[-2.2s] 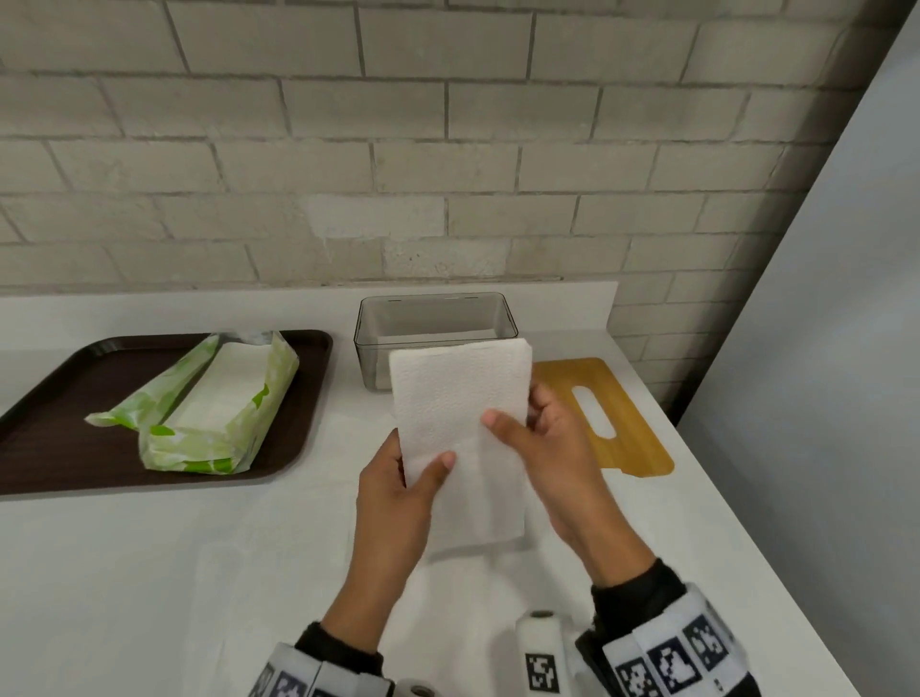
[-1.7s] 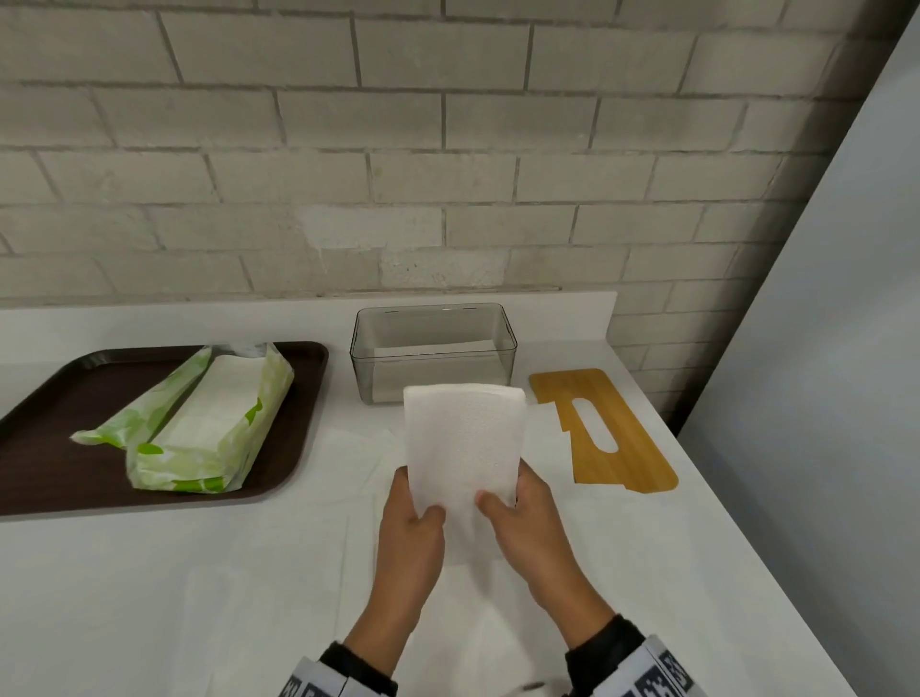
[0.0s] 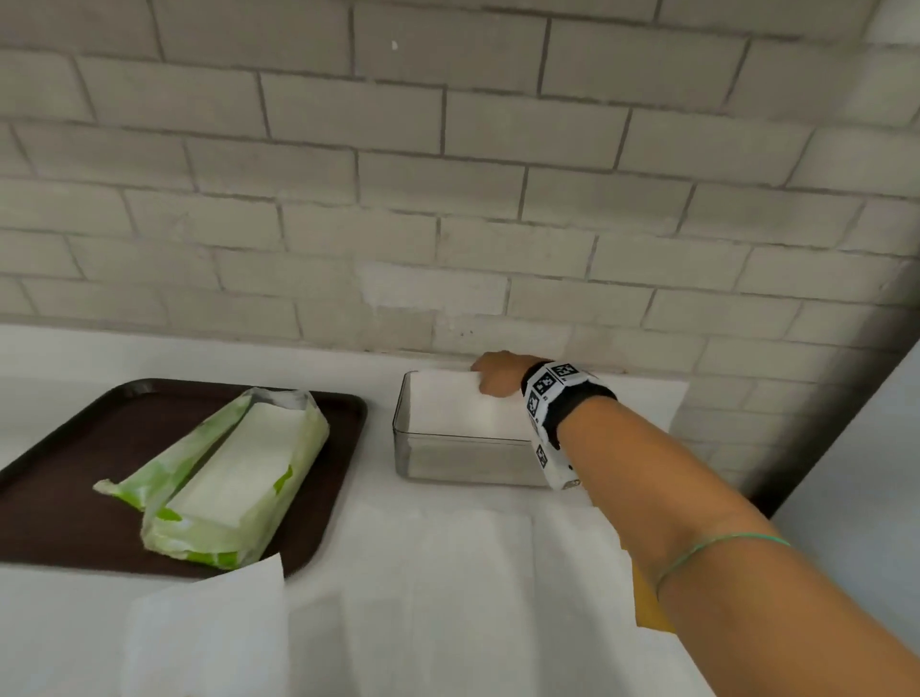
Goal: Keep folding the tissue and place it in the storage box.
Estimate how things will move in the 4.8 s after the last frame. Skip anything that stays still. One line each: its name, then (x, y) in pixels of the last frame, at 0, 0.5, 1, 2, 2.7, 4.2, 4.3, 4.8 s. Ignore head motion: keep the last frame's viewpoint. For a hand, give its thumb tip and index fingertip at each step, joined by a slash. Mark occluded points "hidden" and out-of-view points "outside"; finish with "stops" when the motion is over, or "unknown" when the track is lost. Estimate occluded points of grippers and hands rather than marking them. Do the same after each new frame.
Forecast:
stack of folded white tissues: hidden hidden hidden (365, 671) outside (385, 651) (391, 658) (372, 648)

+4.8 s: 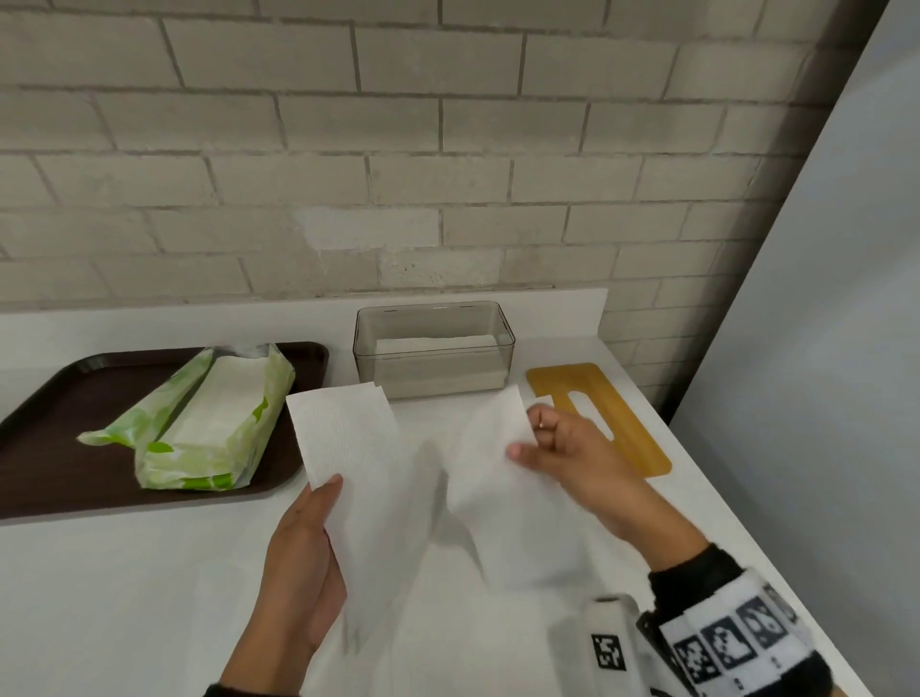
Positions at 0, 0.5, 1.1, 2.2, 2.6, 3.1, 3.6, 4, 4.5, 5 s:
stack of folded white tissues: (362, 496) (400, 533) (353, 546) (431, 495) (451, 496) (452, 519) (451, 534) (450, 532) (432, 573) (326, 584)
left hand: (343, 474)/(362, 454) (371, 487)/(393, 469) (339, 522)/(355, 495) (414, 465)/(409, 441) (448, 455)/(427, 430) (374, 547)/(368, 524) (367, 558)/(376, 533) (362, 545)/(365, 519) (434, 543)/(423, 522) (316, 566)/(322, 555)
right hand: (502, 446)/(525, 451) (402, 427)/(409, 434) (470, 463)/(497, 440) (451, 461)/(454, 428) (449, 483)/(459, 438) (535, 487)/(540, 478) (526, 529)/(515, 493) (524, 514)/(516, 484) (428, 441)/(424, 437) (468, 557)/(479, 529)

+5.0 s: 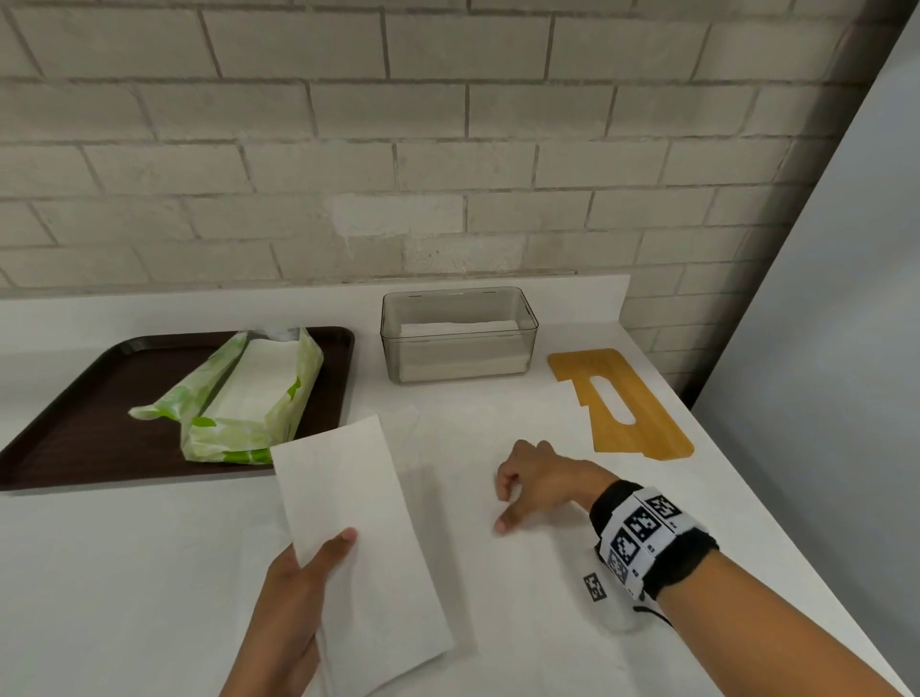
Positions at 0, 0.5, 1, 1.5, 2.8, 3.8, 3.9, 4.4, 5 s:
stack of folded white tissues: (362, 549) (400, 506) (447, 507) (386, 516) (477, 437) (483, 503) (483, 504) (479, 507) (403, 541)
single white tissue sheet: (510, 553) (502, 456) hidden hidden hidden hidden hidden hidden hidden
left hand: (353, 532)/(357, 523) (382, 485)/(398, 470) (426, 479)/(446, 473) (365, 496)/(382, 481) (459, 439)/(448, 407) (402, 518)/(412, 481) (406, 523)/(417, 488) (402, 508)/(409, 485) (378, 514)/(386, 493)
right hand: (493, 530)/(503, 504) (485, 379)/(489, 379) (464, 385)/(460, 391) (508, 485)/(508, 448) (492, 417)/(508, 378) (560, 486)/(552, 459) (558, 505)/(544, 473) (553, 502)/(543, 476) (460, 389)/(456, 375)

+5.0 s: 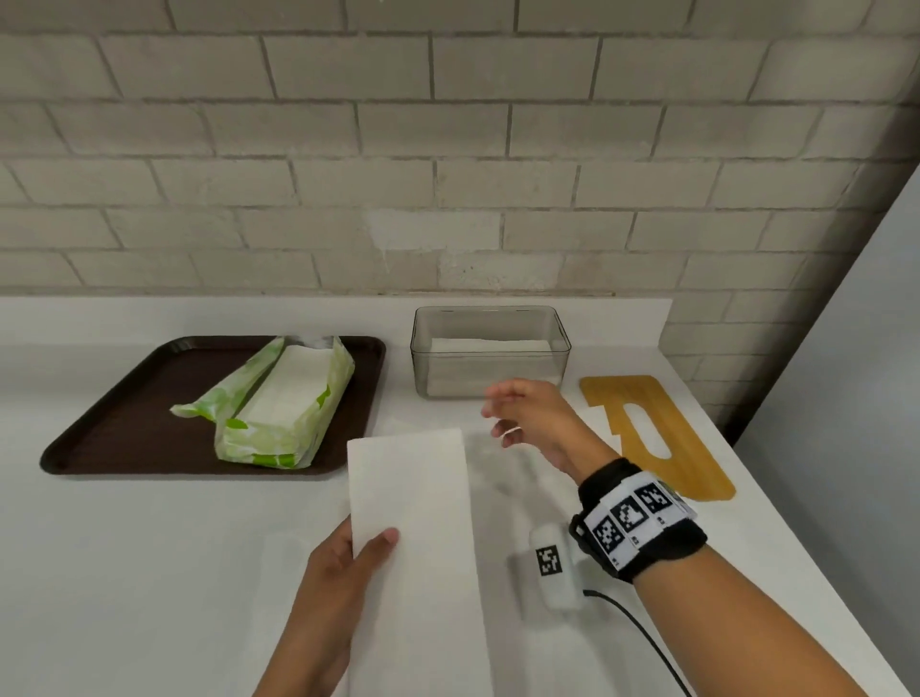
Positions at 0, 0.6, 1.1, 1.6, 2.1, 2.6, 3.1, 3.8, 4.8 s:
stack of folded white tissues: (417, 563) (357, 538) (444, 513) (491, 467) (482, 479) (500, 480) (501, 509) (517, 487) (576, 425)
left hand: (393, 533)/(402, 512) (333, 503)/(351, 492) (390, 442)/(436, 452) (476, 463)/(462, 433) (460, 445)/(451, 420) (424, 503)/(424, 472) (426, 509)/(435, 480) (451, 525)/(453, 493) (495, 478)/(520, 438)
right hand: (485, 410)/(482, 395) (496, 385)/(494, 383) (486, 400)/(481, 415) (509, 432)/(525, 403) (484, 517)/(488, 465) (574, 465)/(583, 450) (569, 502)/(561, 472) (567, 435)/(579, 423) (583, 439)/(590, 410)

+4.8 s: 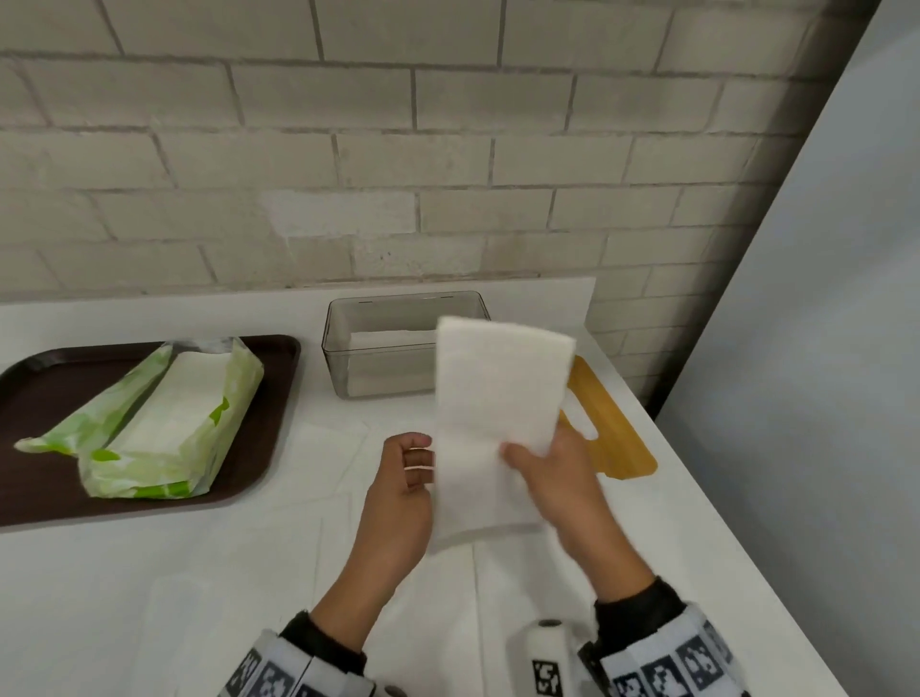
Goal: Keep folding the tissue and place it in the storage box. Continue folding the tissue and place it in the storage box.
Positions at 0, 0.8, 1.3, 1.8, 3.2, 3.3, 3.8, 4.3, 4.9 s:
stack of folded white tissues: (493, 424) (897, 528) (770, 497) (546, 271) (404, 344) stops
thin stack of white tissues: hidden (576, 566) (492, 453) (401, 481) (375, 503) (381, 509) (404, 506) (450, 494) (471, 584)
single white tissue sheet: hidden hidden hidden hidden hidden hidden hidden (462, 304) (577, 329)
left hand: (415, 486)/(438, 442) (539, 507)/(516, 500) (483, 417)/(474, 427) (347, 425)/(360, 419) (335, 477)/(338, 477) (330, 478)/(345, 469) (413, 535)/(422, 514) (443, 603)/(444, 539) (421, 545)/(448, 529)
right hand: (504, 436)/(509, 405) (853, 557)/(860, 546) (747, 525)/(749, 510) (576, 283)/(560, 256) (398, 402)/(403, 425) (406, 409)/(408, 445) (421, 362)/(396, 375) (522, 267)/(511, 325) (706, 210)/(674, 274)

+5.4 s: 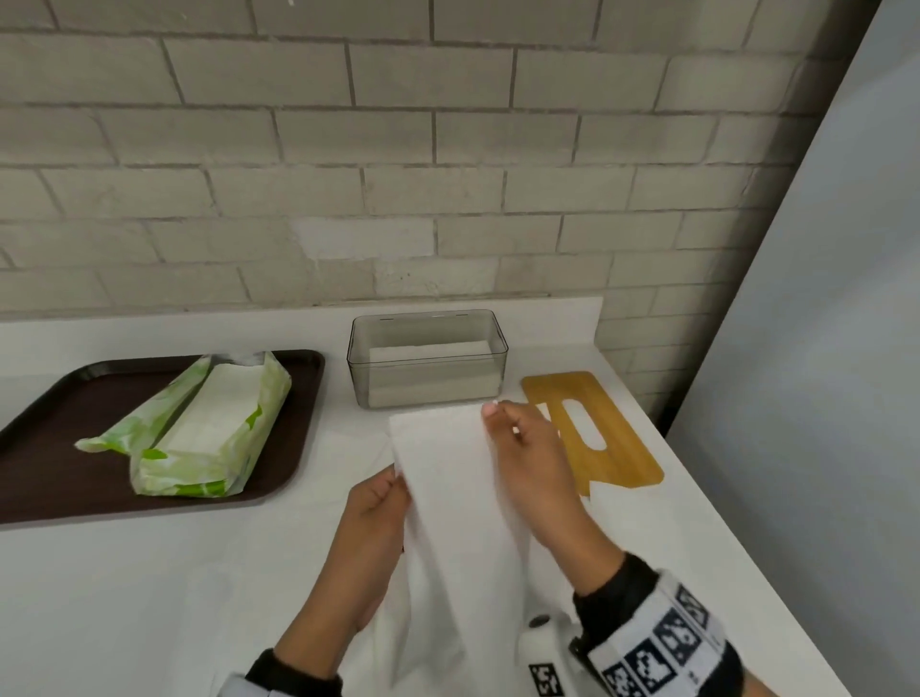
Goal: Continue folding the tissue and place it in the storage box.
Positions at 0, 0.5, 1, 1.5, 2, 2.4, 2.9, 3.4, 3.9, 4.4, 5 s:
thin stack of white tissues: (457, 539) (408, 558) (365, 551) (415, 522) (423, 523) (428, 527) (435, 507) (424, 509) (399, 500) (452, 507) (443, 528)
single white tissue sheet: hidden hidden hidden (651, 542) (642, 534) (628, 535) (575, 426) hidden hidden hidden hidden
left hand: (418, 465)/(445, 482) (388, 518)/(401, 514) (349, 516)/(362, 507) (388, 478)/(424, 480) (405, 491)/(425, 487) (409, 484)/(428, 484) (416, 471)/(432, 465) (411, 478)/(409, 453) (385, 461)/(372, 440) (359, 526)/(366, 518) (360, 532)/(369, 510)
right hand: (483, 401)/(493, 442) (500, 437)/(486, 423) (544, 491)/(556, 475) (448, 391)/(440, 408) (621, 463)/(630, 441) (660, 496)/(665, 487) (587, 371)/(576, 400) (440, 453)/(446, 423) (411, 520)/(415, 478) (506, 479)/(517, 463) (514, 514)/(509, 493)

